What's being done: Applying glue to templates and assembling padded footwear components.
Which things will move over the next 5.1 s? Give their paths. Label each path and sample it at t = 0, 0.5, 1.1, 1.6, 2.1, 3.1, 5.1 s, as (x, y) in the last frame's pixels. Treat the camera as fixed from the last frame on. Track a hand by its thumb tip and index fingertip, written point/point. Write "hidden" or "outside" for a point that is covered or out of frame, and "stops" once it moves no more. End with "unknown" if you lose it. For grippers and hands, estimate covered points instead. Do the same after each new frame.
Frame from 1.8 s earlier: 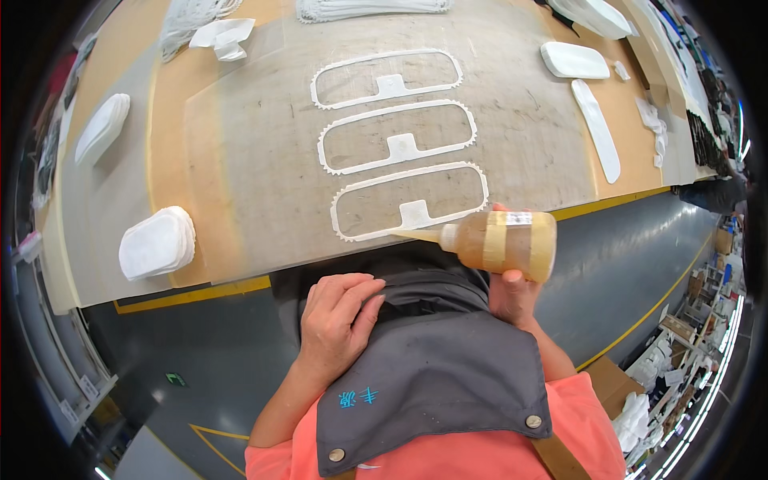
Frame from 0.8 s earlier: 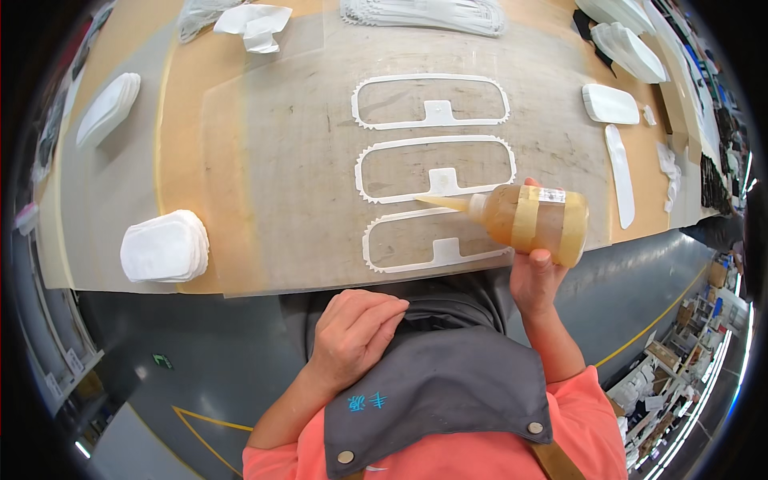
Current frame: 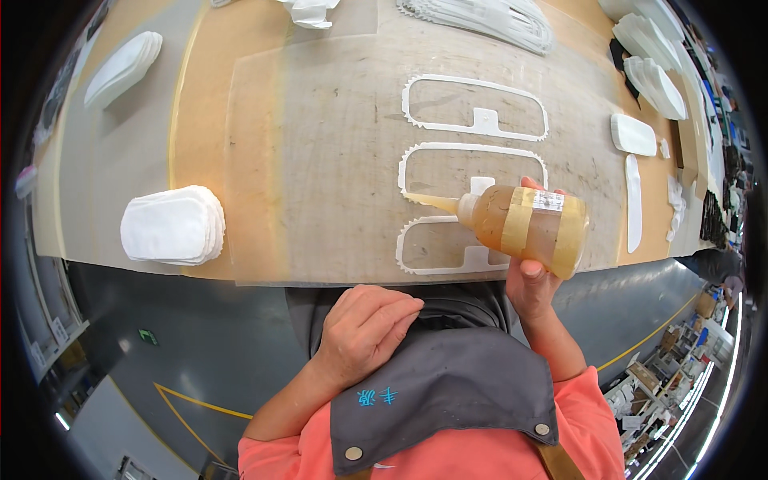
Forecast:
amber glue squeeze bottle: (523, 224) (518, 220) (523, 208) (559, 215) (587, 224) (612, 239) (617, 198)
left hand: (410, 313)/(416, 303) (406, 308)/(411, 296) (405, 306)/(409, 294) (407, 305)/(412, 294) (412, 303)/(420, 293) (427, 307)/(438, 297) unknown
right hand: (529, 272)/(561, 187) (495, 285)/(563, 185) (491, 273)/(569, 180) (534, 266)/(598, 193) (570, 262)/(621, 207) (618, 265)/(637, 228) (647, 223)/(620, 183)

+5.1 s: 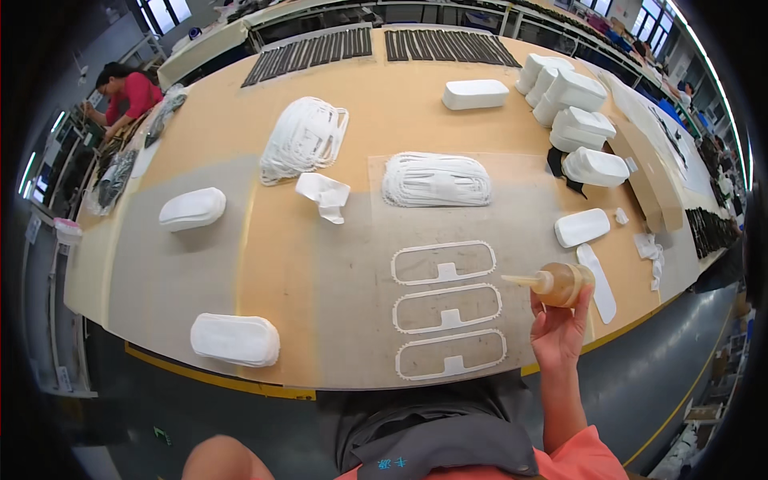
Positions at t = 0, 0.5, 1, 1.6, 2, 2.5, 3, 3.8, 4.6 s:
amber glue squeeze bottle: (560, 284) (556, 278) (516, 280) (494, 283) (482, 284) (475, 285) (465, 281) (454, 267) (486, 259)
right hand: (593, 289)/(561, 272) (585, 282)/(555, 267) (526, 293)/(534, 257) (495, 303)/(518, 256) (481, 307)/(507, 254) (471, 312)/(502, 254) (461, 311)/(493, 248) (443, 306)/(482, 235) (474, 288)/(517, 231)

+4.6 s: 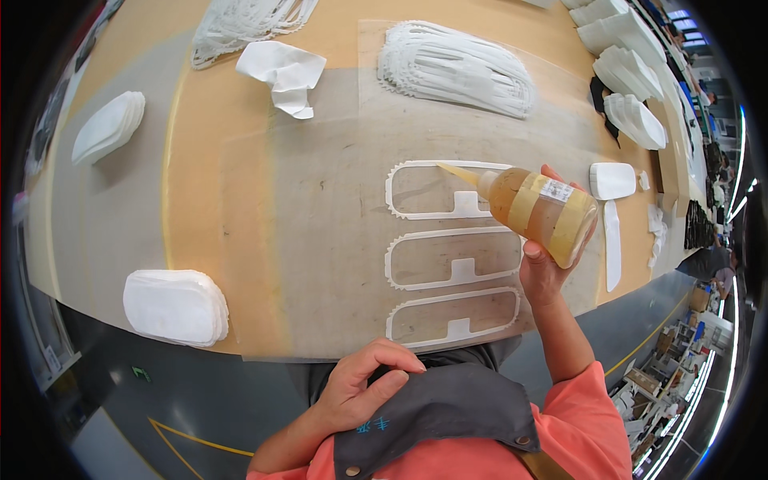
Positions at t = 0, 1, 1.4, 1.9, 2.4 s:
amber glue squeeze bottle: (538, 210) (587, 220) (594, 227) (594, 247) (588, 255)
right hand: (523, 254)/(576, 183) (584, 245)/(614, 207) (597, 248)/(616, 214) (597, 269)/(616, 234) (599, 277)/(607, 239)

